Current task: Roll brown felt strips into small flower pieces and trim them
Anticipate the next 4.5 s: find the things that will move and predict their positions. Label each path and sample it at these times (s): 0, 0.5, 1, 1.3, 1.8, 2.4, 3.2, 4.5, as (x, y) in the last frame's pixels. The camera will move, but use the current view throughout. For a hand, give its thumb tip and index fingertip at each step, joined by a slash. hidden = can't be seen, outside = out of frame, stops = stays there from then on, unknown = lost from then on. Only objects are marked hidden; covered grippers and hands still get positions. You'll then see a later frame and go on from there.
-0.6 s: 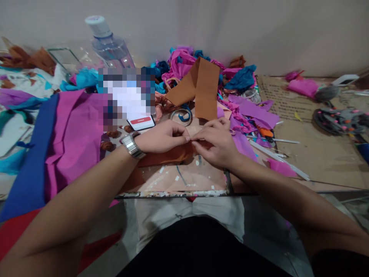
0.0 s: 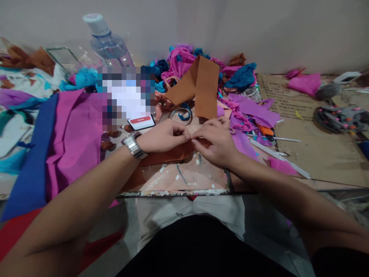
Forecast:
long brown felt strip: (166, 158) (172, 158) (180, 157) stops

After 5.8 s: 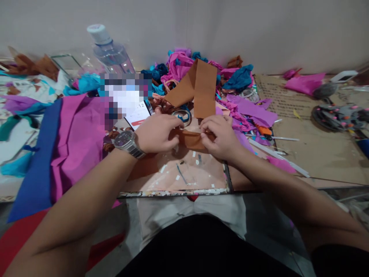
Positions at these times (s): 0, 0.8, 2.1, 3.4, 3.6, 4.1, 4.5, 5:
long brown felt strip: (181, 142) (174, 151) (168, 161) (163, 161) stops
left hand: (177, 137)/(182, 130) (186, 135)/(183, 138) (190, 142)/(188, 142) (188, 144)/(185, 149) (186, 144)/(185, 148) (186, 143)/(184, 148) (189, 143)/(183, 149) (189, 142)/(183, 149)
right hand: (203, 135)/(203, 135) (205, 136)/(206, 137) (199, 138)/(199, 139) (193, 142)/(194, 142) stops

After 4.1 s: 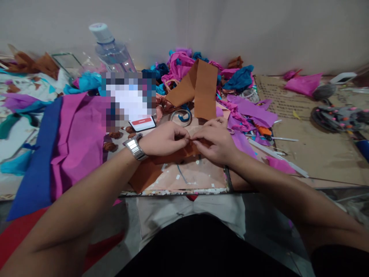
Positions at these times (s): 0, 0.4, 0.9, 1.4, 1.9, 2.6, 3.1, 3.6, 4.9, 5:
left hand: (187, 142)/(185, 148) (190, 143)/(184, 149) (190, 142)/(184, 148) (195, 137)/(184, 147) (193, 138)/(186, 146) (193, 139)/(189, 143) (193, 139)/(191, 142) (190, 140)/(188, 142) (188, 146)/(182, 151) (188, 145)/(183, 150)
right hand: (194, 140)/(192, 141) (195, 140)/(194, 141) (195, 140)/(193, 141) (195, 140)/(193, 140) (195, 139)/(195, 139) (195, 137)/(197, 140) (197, 138)/(197, 138) (200, 136)/(200, 138) (192, 143)/(191, 144) (192, 143)/(191, 143)

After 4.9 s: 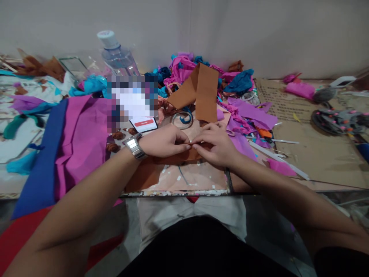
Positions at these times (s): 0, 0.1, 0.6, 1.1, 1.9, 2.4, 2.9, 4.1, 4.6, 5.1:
long brown felt strip: (163, 161) (162, 161) (161, 161) (162, 161) (165, 147) (158, 144) (158, 148) (152, 161) stops
left hand: (190, 148)/(183, 152) (189, 147)/(184, 152) (191, 145)/(187, 150) (194, 146)/(187, 150) (162, 137)/(159, 139) (150, 147)/(149, 139) unknown
right hand: (194, 145)/(192, 145) (193, 144)/(192, 144) (195, 143)/(193, 145) (194, 144)/(195, 146) (207, 132)/(208, 134) (202, 136)/(204, 138) (198, 139)/(200, 142) (189, 145)/(189, 145) stops

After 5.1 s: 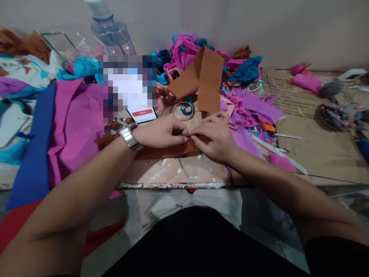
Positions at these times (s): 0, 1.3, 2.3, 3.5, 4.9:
long brown felt strip: (152, 153) (153, 153) (153, 152) (153, 152) (142, 130)
left hand: (187, 141)/(182, 143) (189, 139)/(184, 143) (191, 134)/(185, 140) (192, 134)/(187, 140) (193, 132)/(192, 133)
right hand: (193, 136)/(191, 136) (194, 136)/(192, 136) (195, 136)/(192, 137) (195, 133)/(194, 135) (199, 131)/(198, 133)

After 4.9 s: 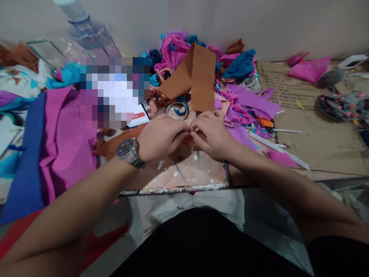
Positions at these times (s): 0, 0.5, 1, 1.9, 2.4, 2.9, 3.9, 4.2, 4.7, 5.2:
long brown felt strip: (134, 135) (133, 134) (132, 133) (167, 139) (160, 129) (169, 144) (155, 134) (155, 130) (128, 132) (122, 136)
left hand: (187, 133)/(186, 134) (189, 136)/(188, 138) (189, 138)/(188, 139) (177, 136)/(177, 136) (160, 120)/(171, 115) (178, 133)/(176, 137) (141, 123)/(151, 123) (143, 120)/(155, 117) (185, 140)/(182, 145) (188, 140)/(182, 146)
right hand: (194, 132)/(193, 134) (193, 136)/(194, 137) (194, 135)/(194, 138) (197, 132)/(196, 134) (202, 126)/(202, 128) (195, 133)/(195, 134) (207, 125)/(208, 125) (205, 128)/(205, 128) (191, 137)/(192, 140) (191, 140)/(191, 140)

